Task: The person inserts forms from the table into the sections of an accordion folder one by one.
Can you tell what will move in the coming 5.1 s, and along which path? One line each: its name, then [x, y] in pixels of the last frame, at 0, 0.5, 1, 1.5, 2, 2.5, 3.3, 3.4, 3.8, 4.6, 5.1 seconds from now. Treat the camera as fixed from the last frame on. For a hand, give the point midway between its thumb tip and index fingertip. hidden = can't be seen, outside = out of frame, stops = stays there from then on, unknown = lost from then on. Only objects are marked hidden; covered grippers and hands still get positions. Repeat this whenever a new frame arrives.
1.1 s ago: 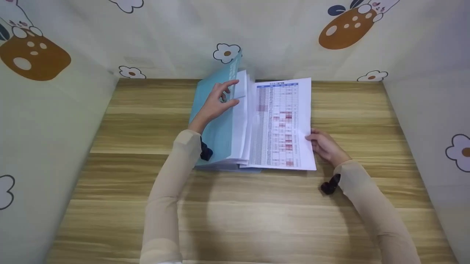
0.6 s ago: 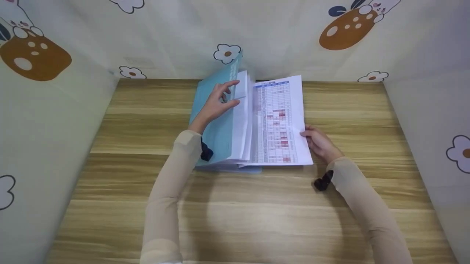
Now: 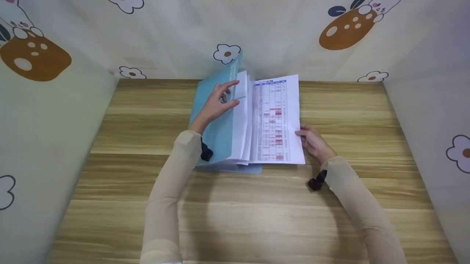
white form with red and blue table: [271, 121] [266, 121] [263, 121] [262, 122] [260, 122] [258, 124] [255, 125] stops
right hand: [292, 131] [284, 131] [276, 130] [268, 131] [261, 131] [262, 134] [256, 139] [254, 139] [253, 139] [253, 144] [253, 146]

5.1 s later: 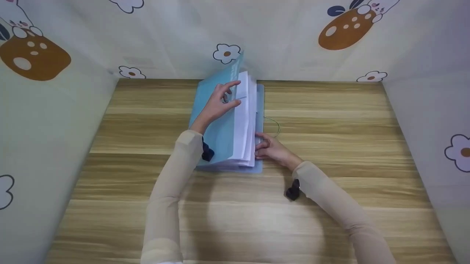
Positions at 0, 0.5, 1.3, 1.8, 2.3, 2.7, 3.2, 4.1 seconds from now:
left hand: [237, 94] [237, 94] [237, 94] [238, 94] [239, 95] [242, 97] [249, 105] [254, 122]
right hand: [253, 146] [253, 146] [251, 145] [252, 142] [262, 138] [278, 133] [291, 127] [315, 116]

